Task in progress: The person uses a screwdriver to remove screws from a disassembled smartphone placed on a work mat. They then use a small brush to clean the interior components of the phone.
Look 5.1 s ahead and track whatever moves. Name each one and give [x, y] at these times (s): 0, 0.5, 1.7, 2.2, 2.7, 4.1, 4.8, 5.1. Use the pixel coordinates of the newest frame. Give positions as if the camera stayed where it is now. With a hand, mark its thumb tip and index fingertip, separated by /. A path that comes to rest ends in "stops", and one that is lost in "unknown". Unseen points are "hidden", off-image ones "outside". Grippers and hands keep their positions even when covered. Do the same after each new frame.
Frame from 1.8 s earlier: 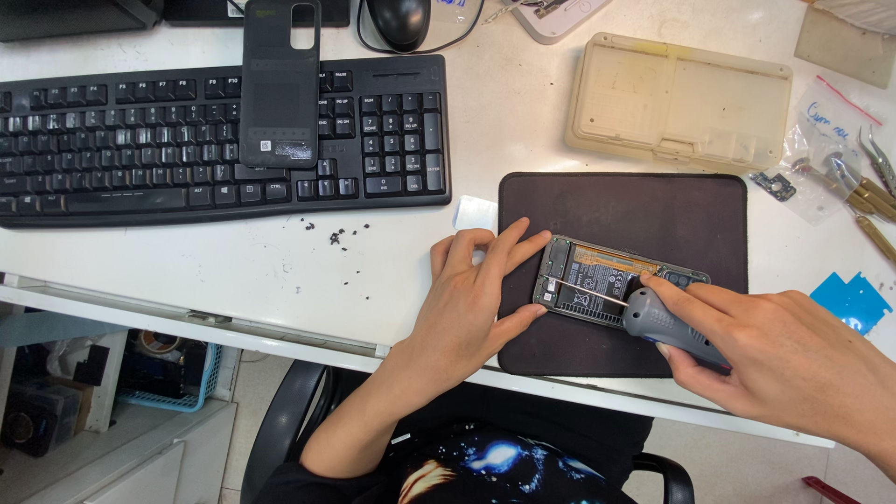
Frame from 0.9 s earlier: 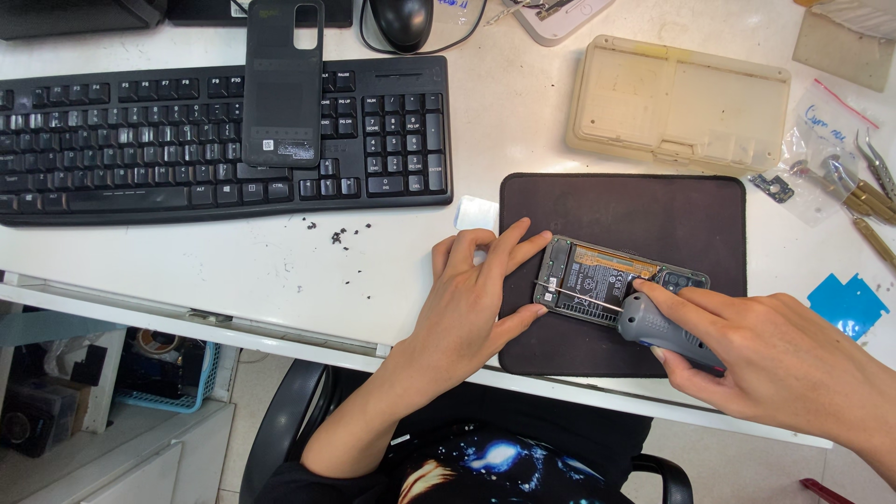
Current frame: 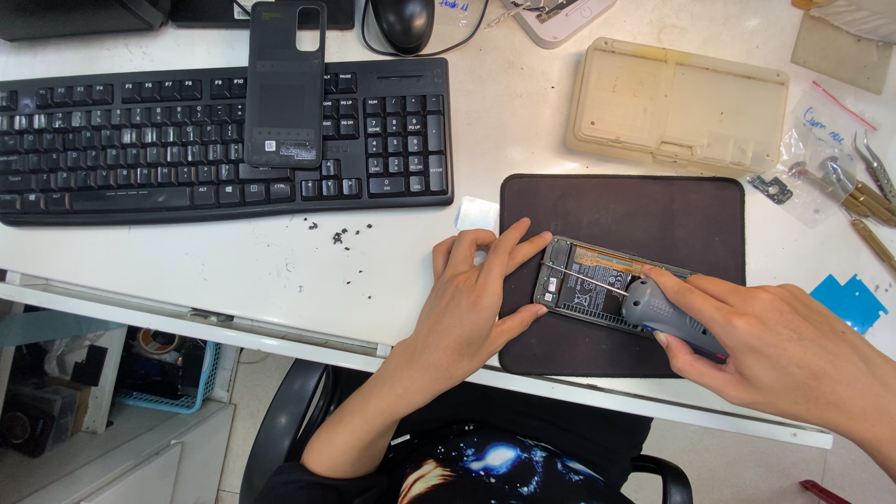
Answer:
opened smartphone with exposed battery: [617, 288] [617, 287] [627, 286] [627, 286] [627, 286] [627, 286] [588, 260] [657, 291]
gray and blue electric screwdriver: [668, 315] [668, 317] [634, 409] [659, 416] [676, 396] [684, 387] [702, 382] [739, 390]
left hand: [542, 315]/[537, 233] [543, 314]/[536, 233] [570, 322]/[578, 324] [311, 230]/[319, 221] [360, 259]/[352, 222] [519, 375]/[535, 334] [606, 368]/[548, 269] [616, 362]/[676, 296]
right hand: [666, 348]/[652, 274] [671, 351]/[656, 278] [636, 418]/[596, 350] [663, 424]/[638, 360] [670, 403]/[663, 344] [672, 397]/[676, 337] [683, 391]/[703, 337] [719, 388]/[739, 335]

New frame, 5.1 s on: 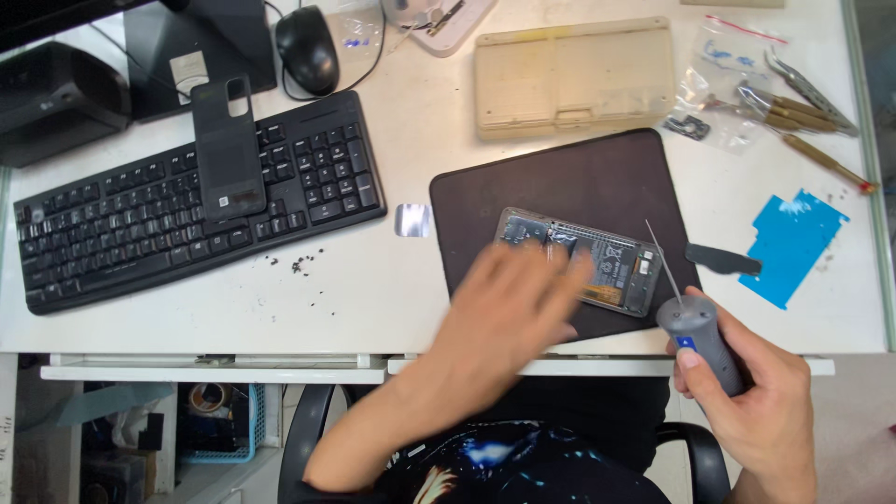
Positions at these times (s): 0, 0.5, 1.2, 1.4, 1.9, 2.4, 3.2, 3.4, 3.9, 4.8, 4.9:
gray and blue electric screwdriver: [701, 343] [713, 352] [691, 316] [688, 315] [684, 321] [683, 324] [680, 322] [681, 323] [673, 326] [681, 327] [684, 320]
left hand: [558, 338]/[584, 262] [593, 304]/[581, 235] [605, 314]/[587, 244] [606, 316]/[588, 243] [606, 319]/[585, 247] [604, 320]/[584, 247] [603, 321]/[581, 252] [606, 321]/[564, 250] [608, 320]/[562, 258] stops
right hand: [680, 345]/[691, 288] [689, 364]/[721, 309] [672, 333]/[702, 278] [670, 332]/[701, 276] [665, 338]/[691, 282] [667, 344]/[689, 285] [659, 339]/[686, 284] [669, 347]/[688, 289] [653, 346]/[678, 287] [664, 344]/[689, 292] [664, 337]/[690, 283]

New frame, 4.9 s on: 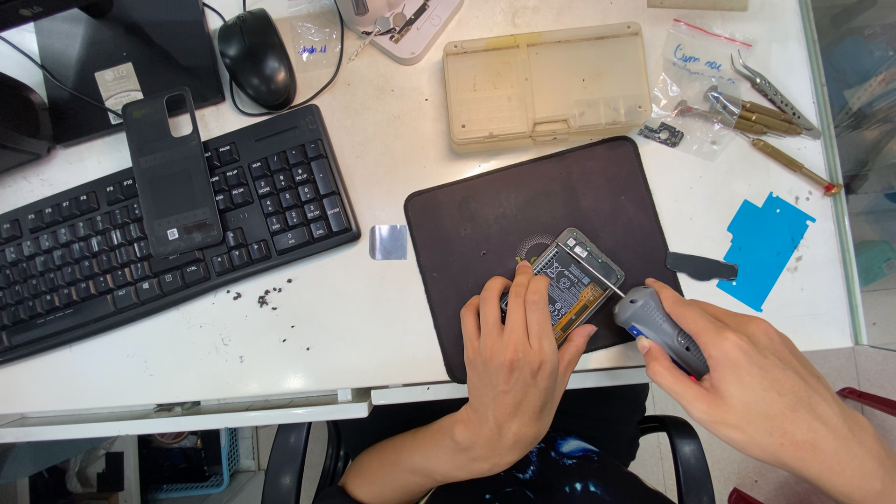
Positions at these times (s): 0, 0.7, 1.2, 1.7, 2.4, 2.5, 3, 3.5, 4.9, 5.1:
opened smartphone with exposed battery: [554, 295] [553, 296] [553, 293] [538, 308] stops
gray and blue electric screwdriver: [659, 329] [655, 336] [653, 331] [644, 341] [620, 360] [620, 360] [620, 368] stops
left hand: [587, 338]/[538, 279] [587, 336]/[538, 279] [585, 348]/[534, 272] [522, 384]/[456, 325] stops
right hand: [642, 349]/[662, 289] [638, 357]/[656, 299] [646, 357]/[663, 296] [632, 366]/[644, 298] [605, 386]/[618, 317] [606, 386]/[618, 321] [604, 393]/[621, 323] [603, 393]/[619, 322] [617, 395]/[632, 333] [602, 398]/[622, 345]

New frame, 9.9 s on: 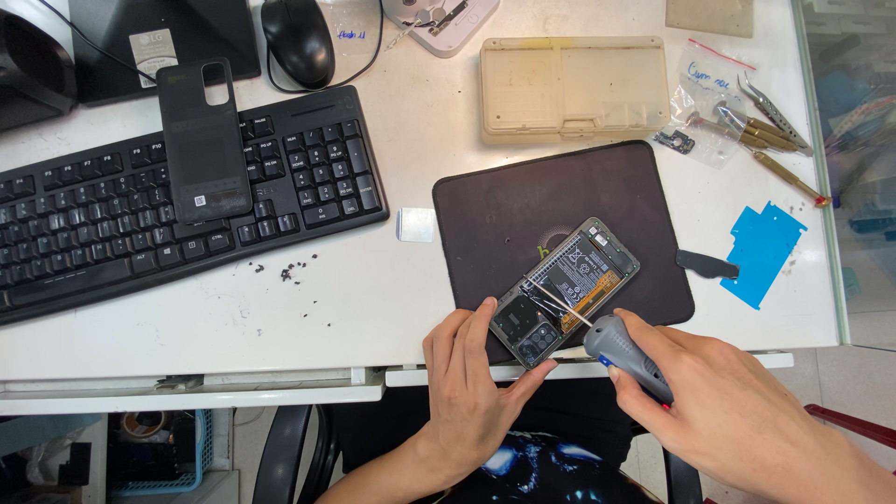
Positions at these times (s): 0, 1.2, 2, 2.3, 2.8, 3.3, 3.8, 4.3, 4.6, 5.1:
gray and blue electric screwdriver: [627, 357] [599, 394] [637, 379] [629, 383] [626, 382] [626, 369] [646, 346] [637, 340] [630, 344] [624, 349]
left hand: [548, 368]/[488, 305] [541, 314]/[552, 316] [491, 245]/[501, 218] [476, 252]/[505, 217] [483, 258]/[487, 240] [260, 274]/[259, 266] [533, 354]/[482, 264] [542, 351]/[488, 280] stops
right hand: [617, 383]/[630, 342] [606, 399]/[560, 360] [638, 379]/[612, 340] [624, 383]/[601, 335] [626, 384]/[601, 339] [626, 377]/[604, 331] [635, 364]/[641, 295] [636, 365]/[646, 301] [628, 370]/[639, 307] [620, 372]/[632, 315]

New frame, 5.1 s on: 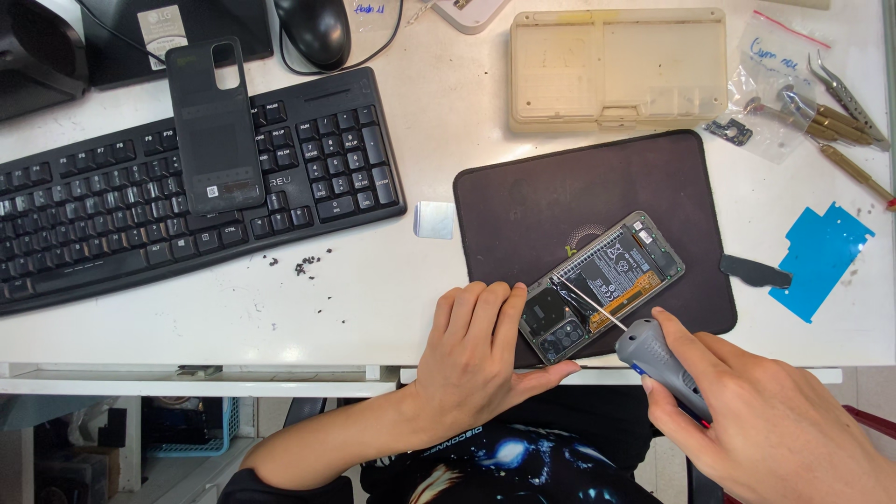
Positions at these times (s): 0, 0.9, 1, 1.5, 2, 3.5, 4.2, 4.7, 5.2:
gray and blue electric screwdriver: [662, 367] [652, 371] [654, 371] [651, 372] [648, 375] [650, 371] [643, 375] stops
right hand: [657, 394]/[674, 328] [647, 400]/[669, 334] [645, 397]/[668, 329] [646, 402]/[667, 337] [637, 401]/[658, 335] [638, 400]/[657, 334] [630, 400]/[641, 332] [630, 408]/[644, 339] [629, 404]/[640, 345]

